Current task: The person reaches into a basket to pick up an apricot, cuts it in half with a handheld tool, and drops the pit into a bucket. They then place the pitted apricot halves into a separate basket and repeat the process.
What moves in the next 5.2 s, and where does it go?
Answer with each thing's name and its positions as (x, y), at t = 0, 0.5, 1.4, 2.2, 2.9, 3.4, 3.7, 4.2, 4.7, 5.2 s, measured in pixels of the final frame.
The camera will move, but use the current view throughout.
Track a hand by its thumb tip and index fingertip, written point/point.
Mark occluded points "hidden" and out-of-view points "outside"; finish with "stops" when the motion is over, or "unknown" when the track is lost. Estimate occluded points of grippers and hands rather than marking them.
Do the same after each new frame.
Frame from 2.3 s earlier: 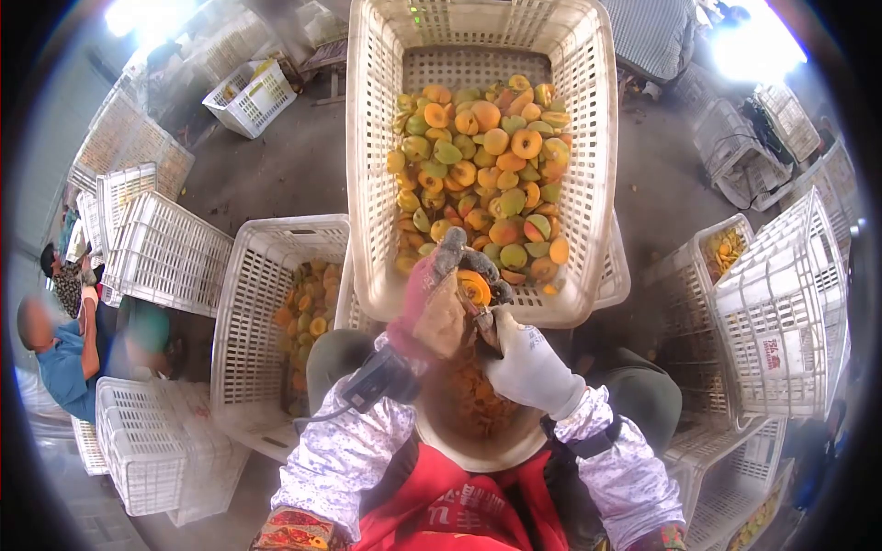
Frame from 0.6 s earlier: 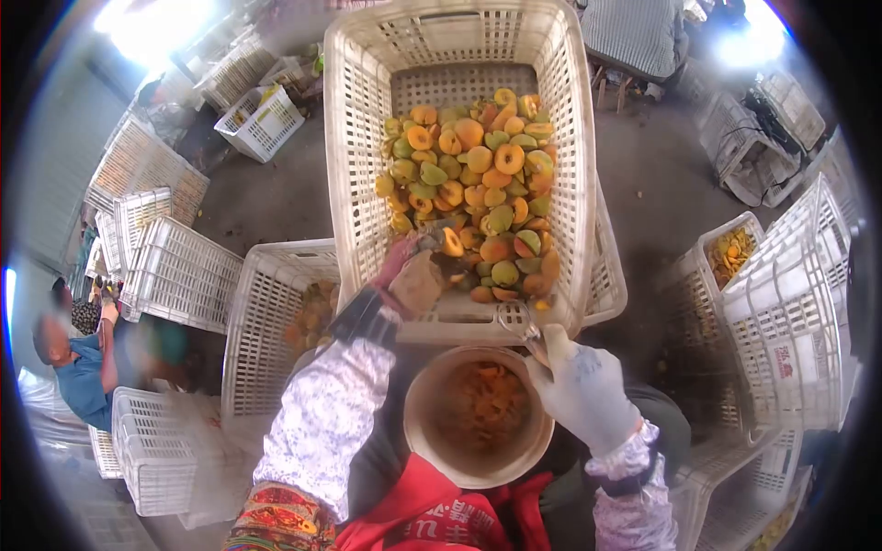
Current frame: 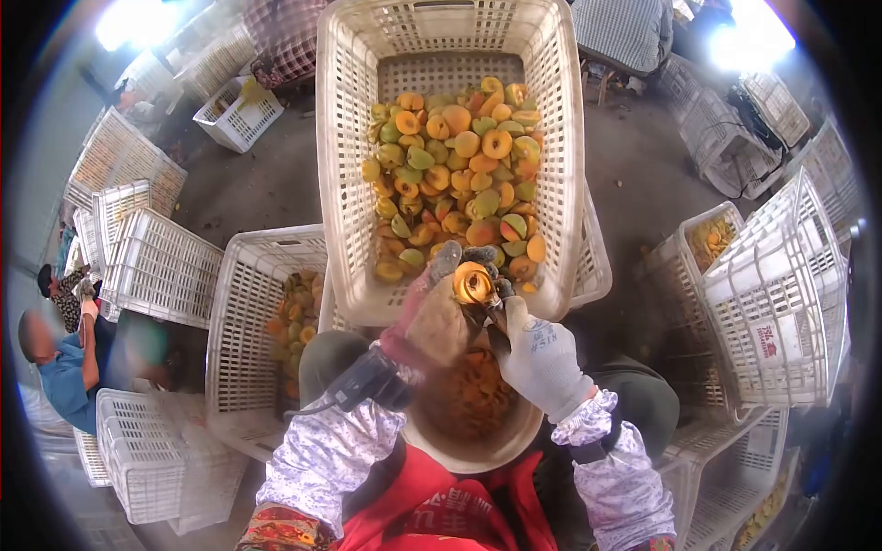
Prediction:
metal loop pitting tool with wooden handle: (493, 304) (483, 303) (471, 319) (460, 313) (465, 314) (470, 324) (467, 331) (465, 340) (490, 371) (563, 305)
orange apricot half: (471, 282) (460, 278) (453, 294) (446, 290) (449, 287) (455, 295) (456, 301) (433, 291) hidden hidden
left hand: (449, 257)/(484, 254) (435, 250)/(470, 248) (436, 242)/(463, 276) (418, 237)/(455, 264) (429, 257)/(456, 257) (429, 235)/(454, 268) (429, 244)/(450, 279) (401, 231)/(426, 256) (298, 296)/(302, 274) (446, 268)/(443, 245)
right hand: (499, 333)/(511, 309) (484, 332)/(496, 288) (469, 353)/(474, 326) (462, 349)/(462, 317) (464, 349)/(469, 307) (471, 354)/(471, 327) (464, 361)/(461, 344) (466, 368)/(463, 364) (510, 390)/(521, 373) (563, 329)/(577, 316)

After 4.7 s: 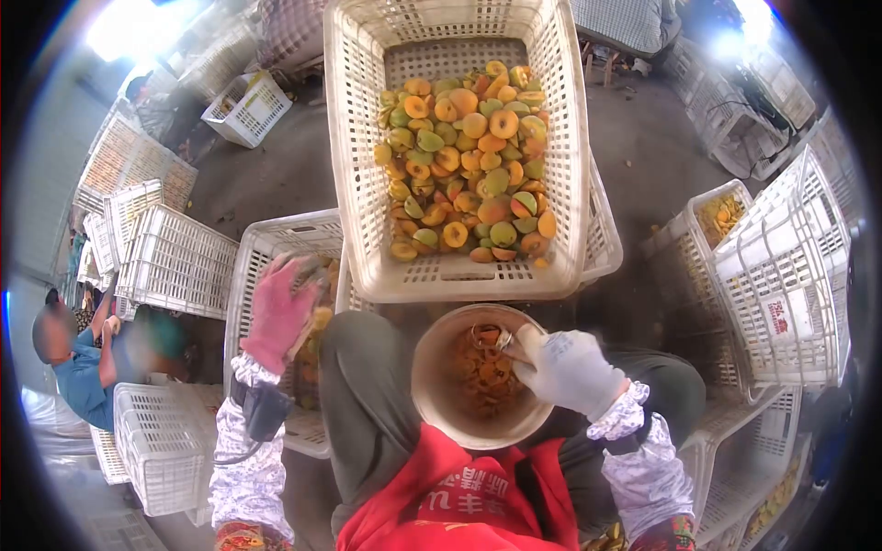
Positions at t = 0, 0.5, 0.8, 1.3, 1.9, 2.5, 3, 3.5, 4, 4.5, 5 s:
metal loop pitting tool with wooden handle: (504, 342) (572, 273) (525, 275) (502, 280) (488, 292) (486, 308) (498, 368) (518, 317) (516, 276) (499, 282) (497, 289)
orange apricot half: hidden hidden (475, 242) (478, 261) (471, 267) (471, 277) hidden hidden hidden hidden hidden
left hand: (315, 273)/(318, 252) (459, 246)/(455, 224) (470, 235)/(477, 224) (459, 229)/(483, 237) (449, 224)/(479, 246) (456, 233)/(480, 258) (371, 272)/(364, 244) (428, 226)/(433, 212) (480, 258)/(495, 238) (461, 247)/(481, 236) (456, 244)/(479, 243)
right hand: (524, 360)/(534, 343) (574, 296)/(587, 284) (525, 302)/(542, 292) (502, 308)/(516, 277) (486, 323)/(485, 281) (482, 351)/(481, 361) (516, 379)/(517, 376) (528, 335)/(544, 326) (521, 308)/(533, 277) (502, 309)/(511, 273) (499, 315)/(497, 287)

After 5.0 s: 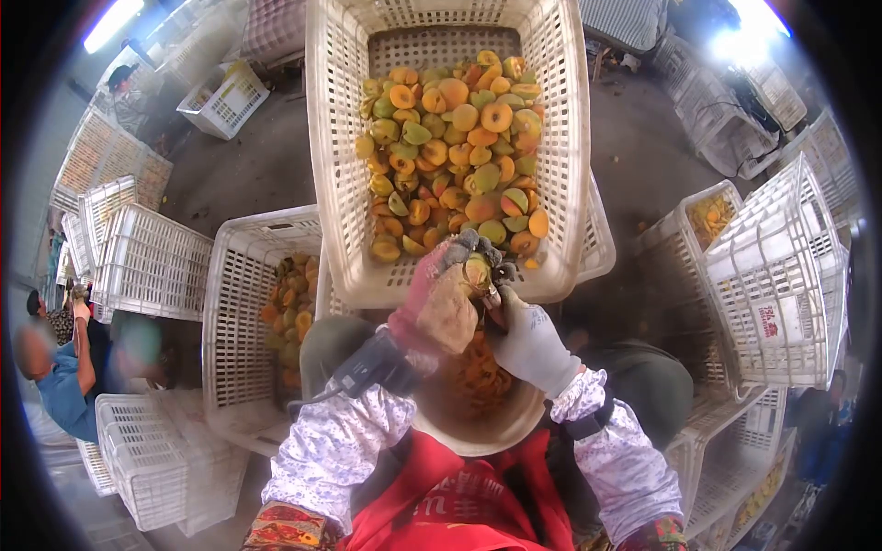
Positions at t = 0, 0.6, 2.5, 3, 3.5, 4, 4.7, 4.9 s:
metal loop pitting tool with wooden handle: (491, 296) (494, 303) (472, 390) (557, 291) (553, 276) (494, 292) (496, 305) (495, 313)
yellow-green apricot half: (475, 271) (484, 273) (276, 330) hidden hidden hidden hidden hidden
yellow apricot half: hidden hidden hidden hidden (472, 248) (470, 263) (473, 285) (479, 296)
left hand: (449, 249)/(473, 247) (454, 246)/(474, 245) (257, 303)/(271, 293) (416, 254)/(416, 236) (459, 266)/(469, 229) (454, 258)/(479, 243) (456, 256)/(486, 256) (485, 279)/(493, 274)
right hand: (493, 324)/(492, 294) (487, 335)/(492, 321) (483, 420)/(485, 402) (552, 329)/(563, 306) (543, 313)/(547, 298) (501, 324)/(510, 291) (514, 334)/(517, 298) (510, 341)/(517, 307)

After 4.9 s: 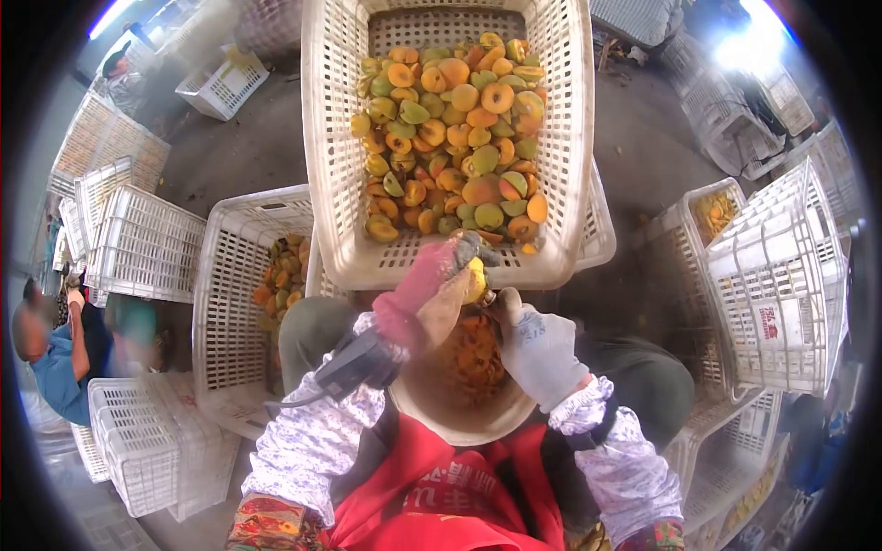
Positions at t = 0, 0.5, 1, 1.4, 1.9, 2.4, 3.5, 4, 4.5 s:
metal loop pitting tool with wooden handle: (489, 298) (474, 280) (476, 279) (483, 291) (473, 286) (470, 301) (460, 306) (481, 351) (503, 324)
yellow apricot half: (473, 280) (466, 247) (465, 255) (468, 270) (469, 253) (461, 274) (459, 268) hidden hidden
left hand: (480, 262)/(488, 257) (446, 219)/(464, 212) (450, 233)/(474, 222) (471, 243)/(491, 255) (454, 225)/(475, 225) (462, 228)/(486, 258) (442, 213)/(474, 244) (265, 278)/(265, 260) (430, 192)/(410, 191)
right hand: (504, 328)/(512, 293) (474, 320)/(481, 295) (477, 311)/(493, 294) (483, 319)/(497, 292) (470, 322)/(477, 303) (466, 335)/(468, 356) (463, 336)/(466, 314) (502, 360)/(509, 345) (531, 343)/(530, 329)

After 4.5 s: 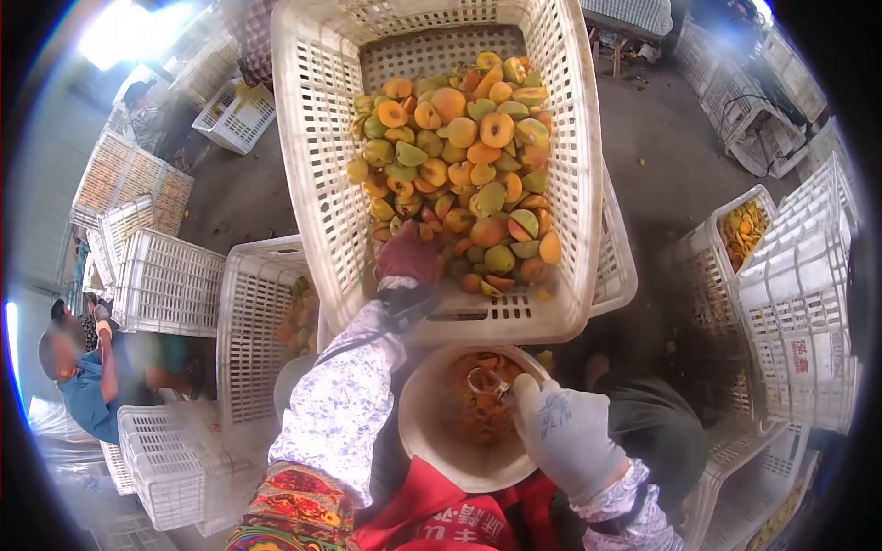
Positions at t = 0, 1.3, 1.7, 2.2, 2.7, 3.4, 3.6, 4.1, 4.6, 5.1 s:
metal loop pitting tool with wooden handle: (502, 390) (487, 329) (488, 329) (486, 332) (488, 337) (468, 358) (467, 368) (492, 437) (507, 402) (532, 378)
orange apricot half: hidden (451, 315) (457, 314) (462, 322) (464, 325) (442, 346) (453, 350) (280, 357) hidden hidden
left hand: (436, 237)/(416, 235) (420, 305)/(439, 275) (436, 310)/(454, 281) (439, 302)/(461, 293) (453, 280)/(474, 294) (413, 281)/(434, 321) (433, 292)/(453, 327) (242, 332)/(256, 316) (392, 292)/(385, 272) (420, 285)/(418, 256)
right hand: (531, 410)/(530, 396) (505, 368)/(510, 326) (505, 369)/(510, 331) (494, 373)/(503, 343) (500, 376)/(513, 336) (465, 406)/(472, 389) (470, 412)/(474, 400) (499, 450)/(511, 435) (520, 428)/(530, 412) (539, 406)/(554, 389)

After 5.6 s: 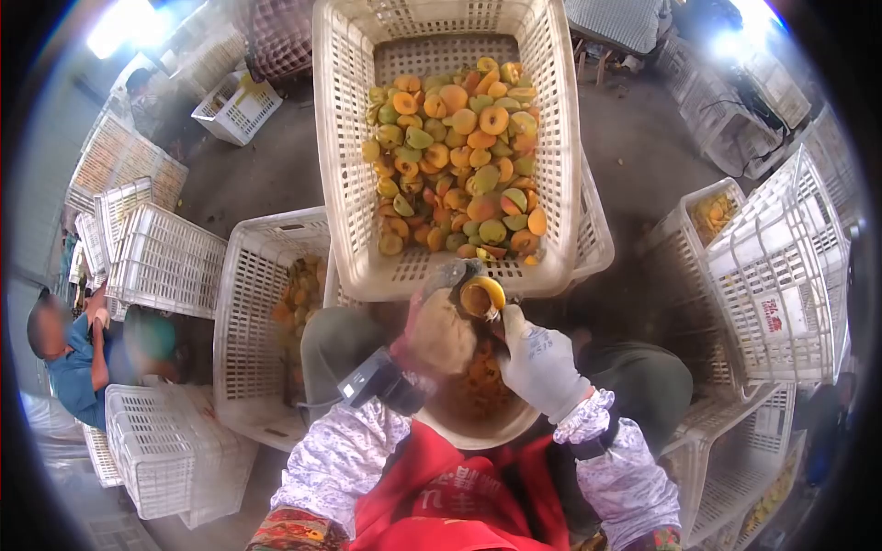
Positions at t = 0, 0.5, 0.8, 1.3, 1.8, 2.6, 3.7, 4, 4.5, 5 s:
metal loop pitting tool with wooden handle: (492, 313) (491, 305) (491, 312) (482, 329) (478, 327) (484, 376) (493, 278) (487, 288) (481, 290) (492, 295)
yellow apricot half: (482, 296) (471, 289) (475, 295) (472, 301) (470, 299) (286, 311) hidden hidden hidden hidden
green-skinned yellow apricot half: hidden hidden hidden hidden hidden hidden (473, 253) (463, 269) (465, 268) (471, 280)
left hand: (480, 301)/(488, 272) (448, 283)/(465, 264) (454, 261)/(473, 246) (453, 261)/(475, 250) (448, 253)/(481, 260) (273, 290)/(280, 266) (449, 240)/(467, 229) (441, 235)/(473, 237) (440, 225)/(471, 240) (442, 228)/(484, 251)
right hand: (501, 344)/(510, 312) (505, 343)/(509, 308) (498, 342)/(501, 314) (483, 359)/(474, 328) (474, 349)/(471, 328) (498, 390)/(510, 376) (495, 308)/(511, 282) (495, 323)/(504, 296) (481, 335)/(491, 296) (494, 328)/(506, 296)

